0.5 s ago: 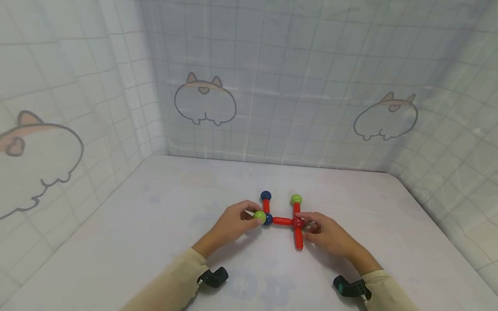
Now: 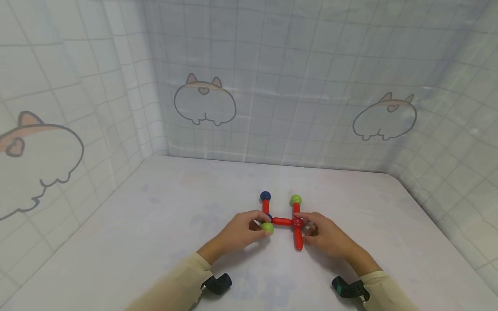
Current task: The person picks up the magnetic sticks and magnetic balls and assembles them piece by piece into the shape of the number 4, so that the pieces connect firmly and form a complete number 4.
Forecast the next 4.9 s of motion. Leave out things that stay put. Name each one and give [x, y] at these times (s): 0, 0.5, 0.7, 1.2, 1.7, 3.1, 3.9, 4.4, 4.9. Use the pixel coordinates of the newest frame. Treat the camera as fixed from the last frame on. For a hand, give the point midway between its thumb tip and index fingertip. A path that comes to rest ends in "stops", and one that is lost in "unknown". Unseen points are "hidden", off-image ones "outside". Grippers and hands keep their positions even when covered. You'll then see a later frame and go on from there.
green magnetic ball: [267, 228] [272, 234] [274, 237] [277, 240] [282, 246] [287, 249] [292, 251] stops
left hand: [265, 230] [270, 236] [272, 239] [276, 242] [281, 250] [284, 253] [285, 256] stops
right hand: [292, 229] [290, 229] [289, 234] [288, 237] [287, 238] [287, 239] [286, 238] [290, 229] [290, 226]

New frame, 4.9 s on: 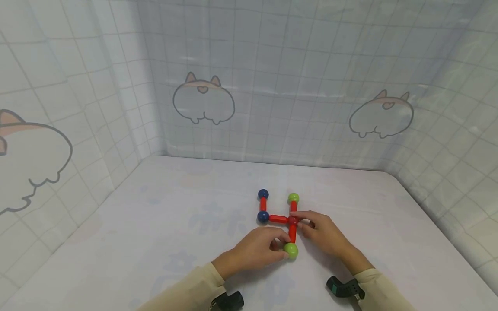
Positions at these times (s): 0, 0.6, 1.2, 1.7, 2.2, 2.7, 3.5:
left hand: [283, 254] [284, 254] [283, 251] [258, 220] [259, 219] [258, 218] [255, 215]

